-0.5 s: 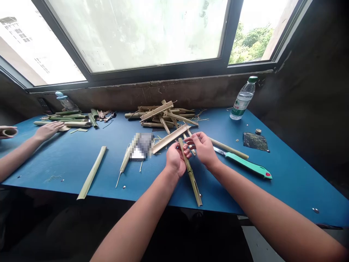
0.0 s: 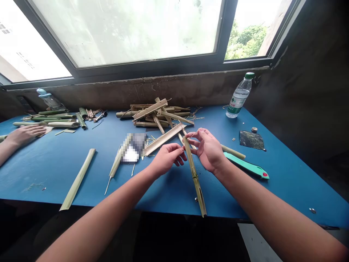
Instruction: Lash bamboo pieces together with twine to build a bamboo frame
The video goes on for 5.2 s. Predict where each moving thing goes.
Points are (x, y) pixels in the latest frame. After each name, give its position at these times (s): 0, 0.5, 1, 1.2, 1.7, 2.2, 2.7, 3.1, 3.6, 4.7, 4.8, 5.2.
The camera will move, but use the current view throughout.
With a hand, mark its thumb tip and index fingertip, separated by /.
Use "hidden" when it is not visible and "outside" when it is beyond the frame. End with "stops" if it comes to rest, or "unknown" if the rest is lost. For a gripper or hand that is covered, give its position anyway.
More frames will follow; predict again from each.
green bamboo stick with a node and slotted end: (195, 177) (213, 178) (183, 161) hidden hidden hidden hidden hidden hidden hidden hidden (220, 161)
split bamboo slat with two sticks tied on by twine: (165, 138) (165, 138) (165, 138) (165, 138) (165, 138) (169, 135) (164, 132) (166, 123) (164, 117) (159, 84) (162, 85) (156, 78)
left hand: (187, 147)/(186, 155) (180, 147)/(179, 154) (171, 152)/(170, 156) (170, 153)/(169, 156) (167, 155)/(165, 159) (165, 144)/(160, 140) (163, 139)/(157, 139) (159, 136)/(156, 131) (153, 127)/(153, 124) (156, 89)/(147, 84) (160, 92)/(149, 84) (154, 85)/(139, 75)
right hand: (198, 127)/(198, 133) (189, 133)/(190, 140) (177, 146)/(178, 151) (175, 150)/(176, 154) (174, 157)/(172, 158) (174, 156)/(172, 158) (173, 158)/(170, 158) (170, 166)/(168, 170) (167, 169)/(166, 173) (187, 148)/(187, 147) (190, 148)/(188, 147) (204, 122)/(211, 128)

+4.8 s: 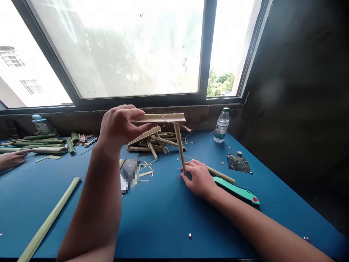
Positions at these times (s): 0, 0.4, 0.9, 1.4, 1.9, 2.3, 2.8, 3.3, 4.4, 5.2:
split bamboo slat with two sticks tied on by twine: (157, 118) (151, 113) (152, 114) (164, 120) (168, 125) (168, 124) (167, 116) (167, 114) stops
left hand: (155, 124)/(147, 118) (150, 120)/(139, 111) (153, 121)/(141, 119) (166, 126)/(154, 121) (171, 129)/(161, 124) (174, 126)/(160, 129) (170, 119)/(156, 124) (167, 117)/(155, 120) (163, 117)/(150, 115) (166, 118)/(154, 115)
right hand: (183, 173)/(181, 172) (193, 148)/(200, 153) (188, 130)/(193, 135) (188, 123)/(191, 124) (192, 128)/(194, 130) (193, 121)/(194, 121) (186, 121)/(197, 117) (187, 116)/(193, 112) (189, 116)/(183, 117) (194, 111)/(189, 117)

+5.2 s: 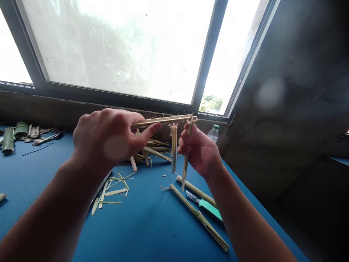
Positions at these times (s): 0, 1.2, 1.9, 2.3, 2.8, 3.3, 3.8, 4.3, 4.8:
split bamboo slat with two sticks tied on by twine: (159, 121) (154, 121) (157, 124) (155, 136) (156, 143) (168, 160) (169, 162) stops
left hand: (160, 127)/(144, 120) (151, 128)/(138, 126) (160, 130)/(143, 132) (158, 141)/(145, 145) (159, 151)/(149, 151) (170, 149)/(166, 132) (167, 145)/(170, 149) (169, 144)/(171, 145) (167, 145)/(168, 145)
right hand: (193, 124)/(187, 130) (197, 125)/(190, 126) (178, 136)/(184, 132) (174, 141)/(178, 137) (177, 139)/(178, 142) (167, 146)/(170, 146) (169, 147)/(171, 147) (172, 148)/(176, 141) (172, 151)/(174, 144)

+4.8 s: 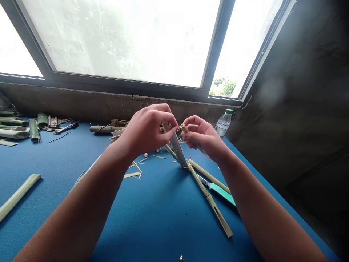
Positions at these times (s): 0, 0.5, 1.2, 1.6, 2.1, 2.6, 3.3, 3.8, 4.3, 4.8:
left hand: (177, 129)/(178, 130) (176, 129)/(179, 130) (177, 127)/(181, 128) (177, 125)/(180, 126) (179, 125)/(182, 127) (177, 126)/(179, 126) (178, 127)/(181, 126) (181, 128)/(182, 130) (183, 131)/(185, 134) (185, 130)/(184, 133)
right hand: (182, 136)/(184, 128) (178, 134)/(180, 128) (181, 130)/(182, 127) (180, 130)/(183, 124) (182, 125)/(184, 122) (180, 129)/(178, 124) (191, 127)/(183, 125) (183, 133)/(183, 130) (184, 132)/(183, 129) (187, 135)/(188, 121)

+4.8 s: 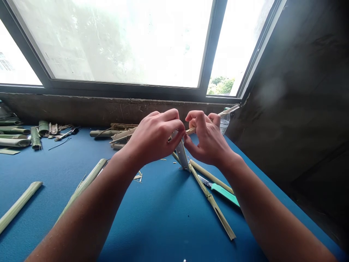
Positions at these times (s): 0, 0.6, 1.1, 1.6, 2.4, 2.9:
left hand: (182, 131)/(181, 134) (179, 133)/(180, 134) (180, 132)/(179, 135) (179, 131)/(179, 134) (180, 133)/(177, 137) (181, 135)/(174, 139)
right hand: (185, 136)/(185, 122) (182, 135)/(185, 126) (181, 137)/(183, 129) (180, 137)/(183, 129) (180, 140)/(181, 131) (181, 142)/(179, 133)

